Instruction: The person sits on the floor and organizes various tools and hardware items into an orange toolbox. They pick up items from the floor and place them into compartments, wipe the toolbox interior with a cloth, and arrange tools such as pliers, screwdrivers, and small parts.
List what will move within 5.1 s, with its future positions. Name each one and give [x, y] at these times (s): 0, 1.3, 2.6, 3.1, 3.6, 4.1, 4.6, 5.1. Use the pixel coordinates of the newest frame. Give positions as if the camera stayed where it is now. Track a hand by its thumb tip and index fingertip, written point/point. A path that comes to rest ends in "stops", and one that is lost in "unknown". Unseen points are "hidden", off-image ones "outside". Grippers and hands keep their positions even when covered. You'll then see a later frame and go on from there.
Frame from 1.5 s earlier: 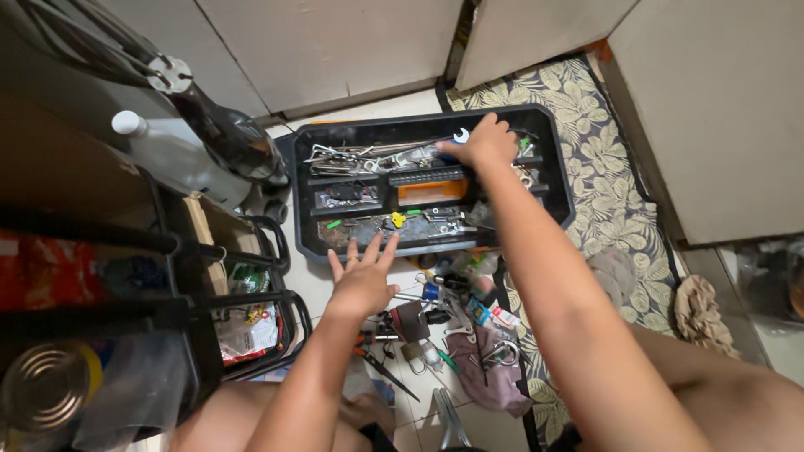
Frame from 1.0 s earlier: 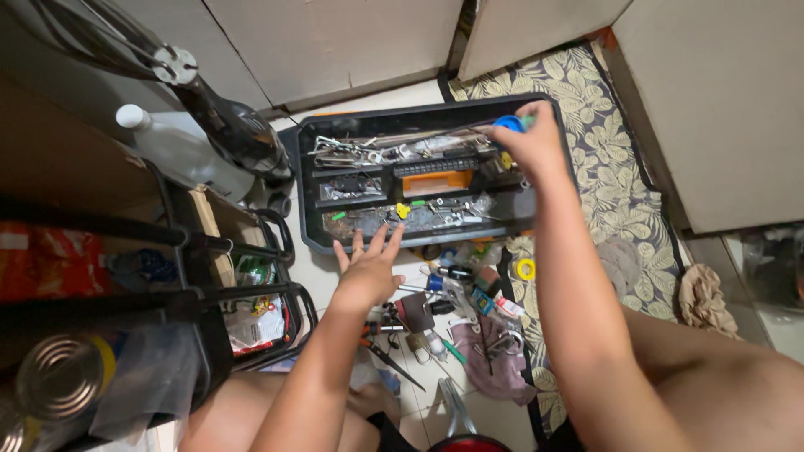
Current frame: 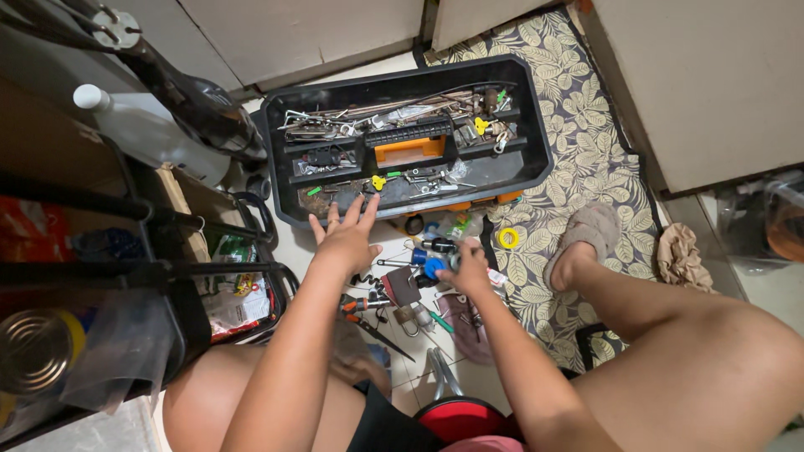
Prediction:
yellow-headed key: [378, 182] [378, 182] [378, 182] [378, 182] [396, 181] [455, 194] stops
green-headed key: [393, 175] [393, 175] hidden [431, 179] [434, 183] stops
right hand: [440, 275]/[459, 244] [437, 203]/[440, 188] [411, 181]/[408, 179] [454, 170]/[449, 165] [409, 182]/[409, 176] [484, 186]/[490, 175] [503, 189]/[506, 180] [537, 199]/[539, 190]

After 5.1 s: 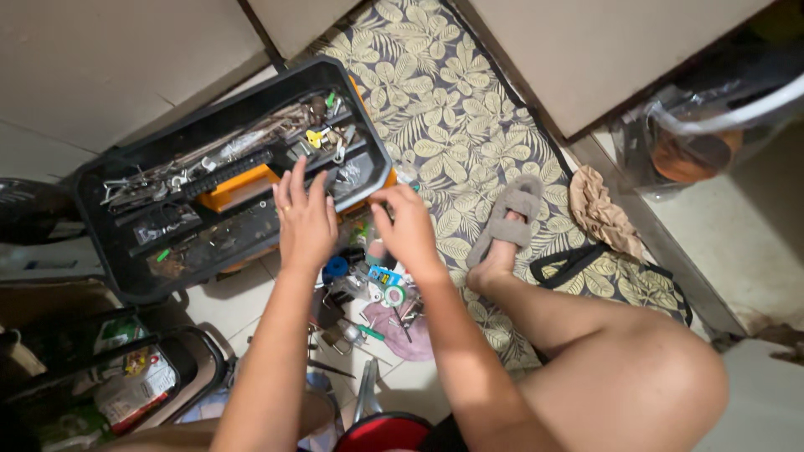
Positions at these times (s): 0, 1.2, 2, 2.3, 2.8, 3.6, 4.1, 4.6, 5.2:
black and orange toolbox: [235, 181] [254, 176] [260, 195] [248, 206] [249, 184] [255, 190] [250, 206] [245, 219] [265, 197]
left hand: [330, 201]/[323, 174] [257, 214]/[229, 193] [257, 234]/[229, 207] [246, 223]/[218, 202] [266, 217]/[235, 190] [260, 220]/[231, 195] [263, 226]/[230, 199] [197, 326]/[167, 317] [243, 248]/[207, 280]
right hand: [377, 207]/[376, 197] [412, 152]/[405, 157] [416, 207]/[413, 211] [400, 128]/[401, 114] [322, 130]/[304, 97] [331, 132]/[312, 104] [393, 179]/[389, 162] [433, 203]/[432, 195] [421, 213]/[408, 215]

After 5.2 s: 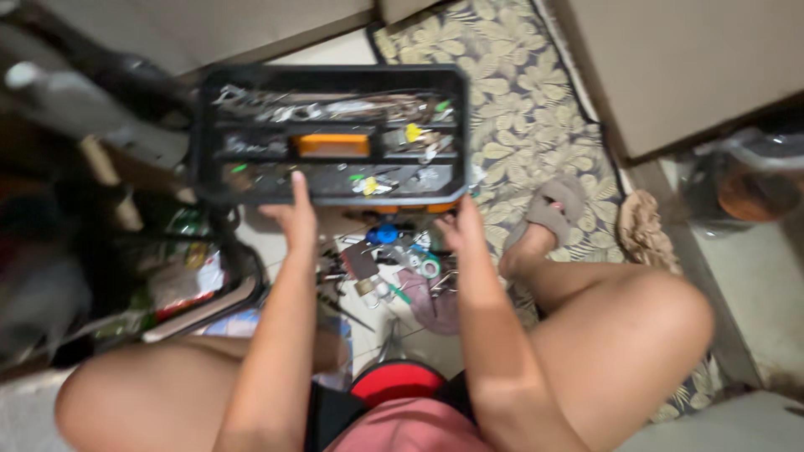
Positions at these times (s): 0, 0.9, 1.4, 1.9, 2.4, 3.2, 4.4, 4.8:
black and orange toolbox: [332, 138] [328, 116] [322, 110] stops
pink cloth: [431, 303] [431, 303] [431, 303] [431, 303] [423, 284] [352, 258] [214, 216] [197, 210]
left hand: [301, 180]/[261, 202] [303, 172]/[267, 201] [312, 198]/[306, 206] [348, 240]/[355, 244] [349, 246]/[353, 250] [366, 249]/[357, 228] [272, 215]/[274, 200] [278, 212]/[275, 203]
right hand: [463, 189]/[450, 189] [460, 155]/[463, 145] [449, 240]/[472, 236] [445, 256]/[454, 241] [431, 281]/[436, 279] [397, 222]/[398, 224] [297, 169]/[296, 159] [302, 159]/[305, 152]

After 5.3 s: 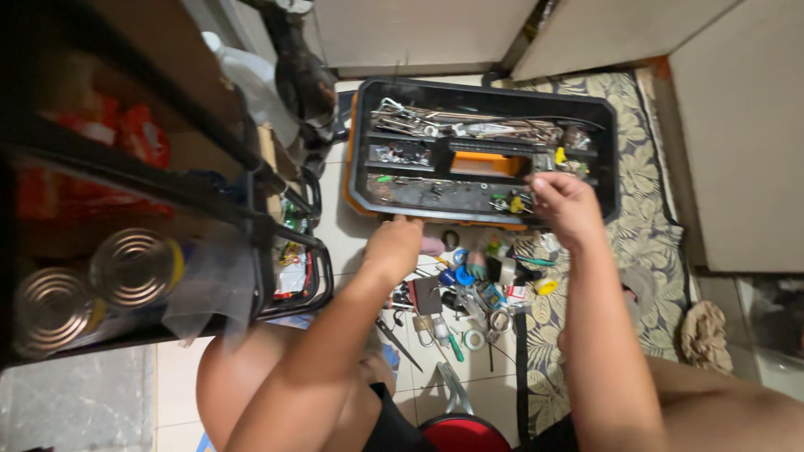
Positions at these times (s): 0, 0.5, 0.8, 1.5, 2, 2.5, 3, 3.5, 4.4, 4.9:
pink cloth: [428, 246] [433, 260] [417, 262] [411, 247] [413, 243] [416, 245] [427, 244] [437, 236] stops
small thin metal piece: [530, 183] [512, 192] hidden hidden hidden hidden hidden hidden hidden hidden
left hand: [412, 243]/[415, 233] [410, 255]/[416, 243] [397, 257]/[399, 244] [396, 247]/[394, 238] [392, 254]/[396, 234] [392, 258]/[399, 232] [404, 254]/[407, 232] [416, 250]/[417, 224] [410, 247]/[414, 222] [406, 252]/[412, 224]
right hand: [535, 182]/[529, 180] [515, 194]/[508, 190] [481, 227]/[477, 223] [444, 193]/[445, 184] [436, 188]/[440, 182] [436, 190]/[442, 185] [459, 186]/[465, 179] [574, 196]/[575, 194] [517, 194]/[516, 190] [511, 182]/[515, 186]

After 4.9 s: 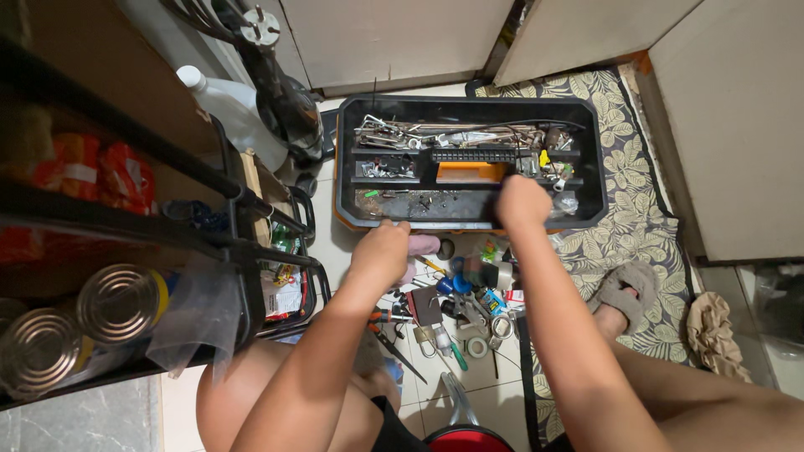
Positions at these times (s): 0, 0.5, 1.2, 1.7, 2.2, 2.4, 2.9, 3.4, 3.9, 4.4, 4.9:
pink cloth: [422, 246] [423, 245] [419, 243] [426, 239] [440, 229] [443, 218] [425, 205] [427, 211] [435, 220] [429, 217] [431, 228]
left hand: [398, 265]/[403, 237] [401, 259]/[405, 233] [395, 250]/[403, 232] [411, 228]/[415, 214] [414, 243]/[418, 229] [416, 244]/[416, 229] [417, 253]/[411, 235] [416, 255]/[413, 243] [419, 263]/[414, 241] [417, 258]/[415, 238] [412, 247]/[405, 220]
right hand: [501, 188]/[505, 191] [459, 194]/[461, 192] [439, 202]/[444, 199] [443, 226]/[436, 206] [454, 199]/[456, 184] [454, 201]/[450, 187] [427, 183]/[429, 185] [428, 186]/[434, 187] [443, 194]/[445, 194] [437, 195]/[445, 193] [448, 235]/[446, 221]

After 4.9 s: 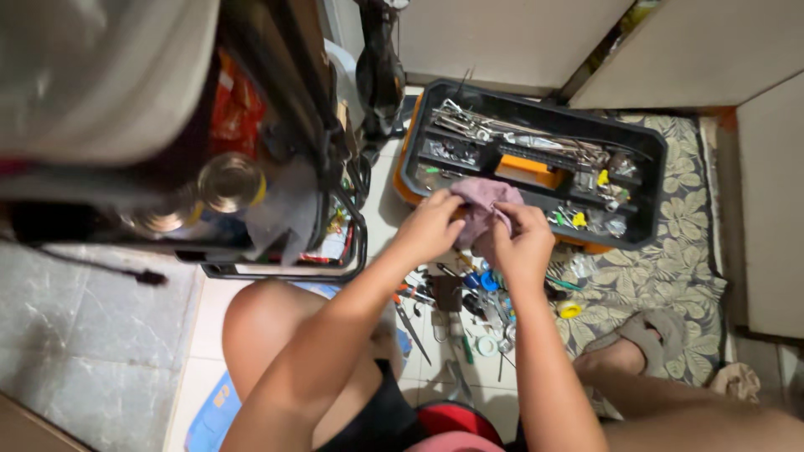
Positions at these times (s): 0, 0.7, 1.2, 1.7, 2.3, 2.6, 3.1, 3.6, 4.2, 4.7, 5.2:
pink cloth: [484, 210] [490, 215] [475, 236] [486, 243] [480, 248] [470, 251] [489, 234] [559, 293] [610, 327] [614, 321] [614, 321]
crumpled beige cloth: [735, 380] [735, 380] [735, 380] [735, 380] [735, 380] [735, 380] [735, 380] [735, 380] [743, 418] [710, 272] [568, 247]
left hand: [460, 224]/[460, 199] [454, 231]/[460, 204] [448, 230]/[453, 213] [460, 257]/[460, 241] [472, 256]/[467, 236] [484, 260]/[480, 241] [516, 267]/[518, 240] [648, 308]/[640, 293] [686, 344]/[687, 335] [700, 314]/[674, 257] [529, 249]/[521, 233]
right hand: [499, 219]/[500, 205] [467, 230]/[475, 231] [483, 234]/[486, 235] [515, 250]/[518, 249] [542, 257]/[541, 256] [538, 267]/[541, 264] [565, 260]/[567, 258] [666, 288]/[657, 285] [728, 409]/[724, 405] [689, 304]/[687, 300] [566, 281]/[596, 253]

